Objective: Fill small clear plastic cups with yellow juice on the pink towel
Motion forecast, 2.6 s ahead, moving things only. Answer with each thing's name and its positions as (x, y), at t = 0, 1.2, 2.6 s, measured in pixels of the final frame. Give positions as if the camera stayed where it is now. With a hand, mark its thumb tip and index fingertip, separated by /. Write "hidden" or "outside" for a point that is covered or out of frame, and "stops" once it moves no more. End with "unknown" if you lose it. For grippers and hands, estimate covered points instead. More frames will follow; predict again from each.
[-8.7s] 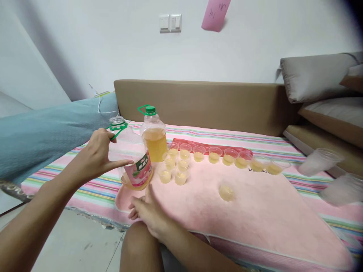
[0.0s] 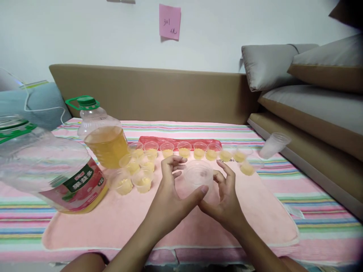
stack of clear plastic cups: (196, 184) (208, 176) hidden
single empty clear plastic cup: hidden (171, 163) (191, 187)
left hand: (204, 185)/(182, 161) (177, 171)/(140, 150) (198, 191)/(181, 171)
right hand: (196, 194)/(217, 163) (203, 187)/(226, 157) unknown

